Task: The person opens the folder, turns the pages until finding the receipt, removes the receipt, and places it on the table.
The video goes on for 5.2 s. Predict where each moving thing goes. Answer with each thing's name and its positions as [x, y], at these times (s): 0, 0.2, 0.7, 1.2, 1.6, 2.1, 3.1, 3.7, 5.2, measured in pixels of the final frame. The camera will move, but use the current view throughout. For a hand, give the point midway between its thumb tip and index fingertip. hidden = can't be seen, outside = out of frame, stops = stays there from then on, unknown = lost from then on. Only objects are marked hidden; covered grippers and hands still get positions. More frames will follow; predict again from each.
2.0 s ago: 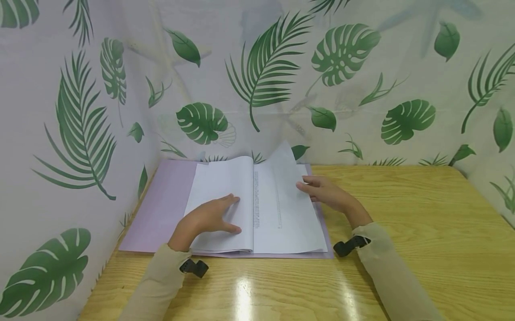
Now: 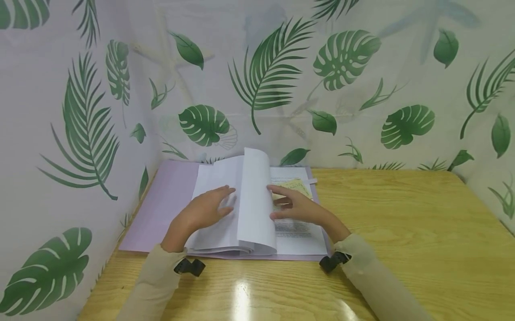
white printed page: [255, 201] [255, 200] [245, 197] [232, 199] [228, 201] [225, 202] stops
yellow paper receipt: [288, 191] [288, 191] [288, 191] [288, 191] [288, 191] [288, 191] [288, 191] [281, 196] [309, 189]
left hand: [244, 196] [246, 187] [269, 196] [267, 200] [261, 202] [258, 203] [254, 208] stops
right hand: [276, 198] [273, 197] [267, 197] [265, 197] [270, 191] [290, 178] [301, 181] [299, 183] [326, 168]

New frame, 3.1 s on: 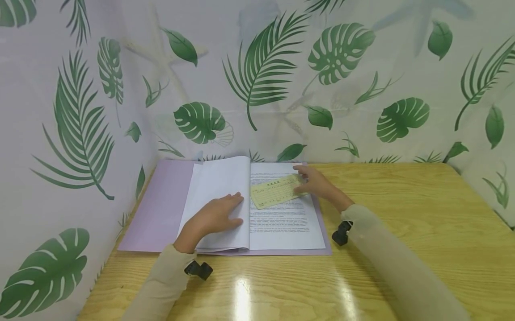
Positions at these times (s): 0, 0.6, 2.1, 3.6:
yellow paper receipt: [276, 191] [275, 191] [299, 182] [365, 197]
right hand: [298, 177] [297, 179] [322, 163] [380, 179]

